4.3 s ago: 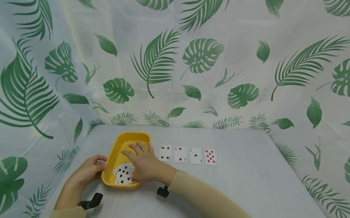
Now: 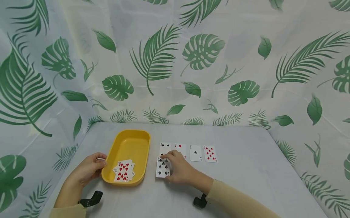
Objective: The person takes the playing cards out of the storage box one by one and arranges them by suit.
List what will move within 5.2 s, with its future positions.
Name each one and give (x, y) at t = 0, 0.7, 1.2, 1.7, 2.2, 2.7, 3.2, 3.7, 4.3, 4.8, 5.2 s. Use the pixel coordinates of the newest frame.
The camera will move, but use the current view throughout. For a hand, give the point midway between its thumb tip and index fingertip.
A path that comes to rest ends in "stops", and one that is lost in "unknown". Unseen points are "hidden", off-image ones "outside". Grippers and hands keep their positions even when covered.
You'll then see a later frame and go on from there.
ten of hearts card: (123, 171) (123, 171) (123, 171) (123, 171) (123, 171) (123, 171) (122, 172) (123, 171) (123, 169) (122, 161) (126, 157)
right hand: (169, 167) (170, 169) (168, 160) (154, 159) (135, 162) (128, 167) (126, 170) (127, 169) (127, 167) (126, 163) (130, 157)

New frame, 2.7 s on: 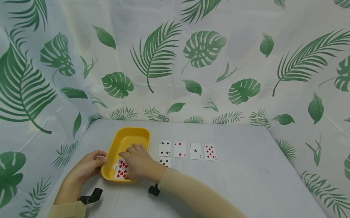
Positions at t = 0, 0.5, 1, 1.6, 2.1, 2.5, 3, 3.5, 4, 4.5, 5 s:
ten of hearts card: (122, 169) (122, 170) (122, 170) (122, 168) (122, 160) (126, 156) (131, 157) (132, 167) (128, 168) (127, 170) (126, 166)
right hand: (128, 165) (126, 168) (127, 167) (127, 165) (126, 161) (130, 155) (136, 157) (136, 159) (132, 168) (134, 168) (131, 163)

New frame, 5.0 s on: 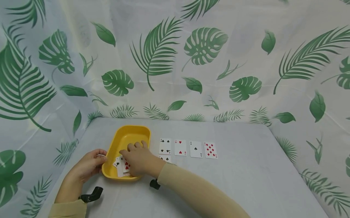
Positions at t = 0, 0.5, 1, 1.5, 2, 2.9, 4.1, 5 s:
ten of hearts card: (127, 165) (128, 158) (140, 153) (158, 162) (176, 167) (182, 166) stops
five of hearts card: hidden (133, 172) (135, 165) (135, 165) (135, 165) (135, 165) (135, 165) (132, 171)
right hand: (132, 161) (132, 157) (143, 153) (160, 161) (178, 166) (184, 164) (143, 152) (135, 163)

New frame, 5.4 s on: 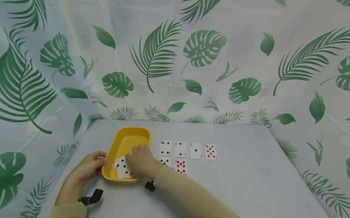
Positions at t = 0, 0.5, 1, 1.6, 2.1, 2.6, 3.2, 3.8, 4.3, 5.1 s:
five of hearts card: (131, 174) (128, 167) (130, 156) (154, 163) (173, 178) (183, 192) (182, 195) (178, 199) stops
right hand: (137, 166) (134, 163) (135, 156) (156, 161) (176, 177) (185, 190) (185, 192) (175, 181) (146, 174) (128, 166)

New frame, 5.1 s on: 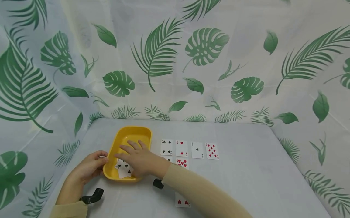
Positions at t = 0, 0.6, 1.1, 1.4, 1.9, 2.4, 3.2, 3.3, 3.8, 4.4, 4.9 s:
five of spades card: (125, 167) (123, 167) (122, 167) (123, 163) (127, 157) (142, 154) (164, 181) (164, 184) (163, 190) (162, 195) (162, 195)
right hand: (129, 165) (129, 169) (128, 167) (128, 162) (132, 156) (147, 153) (169, 179) (169, 182) (168, 187) (165, 173) (149, 161)

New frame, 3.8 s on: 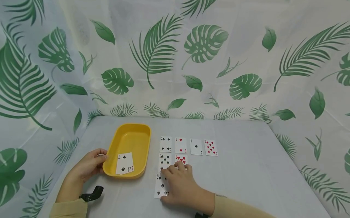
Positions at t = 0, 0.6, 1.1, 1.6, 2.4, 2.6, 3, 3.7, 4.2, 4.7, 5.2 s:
right hand: (168, 183) (164, 169) (148, 158) (131, 158) (125, 165) (125, 165) (124, 161) (127, 159) (127, 159) (124, 161) (125, 156)

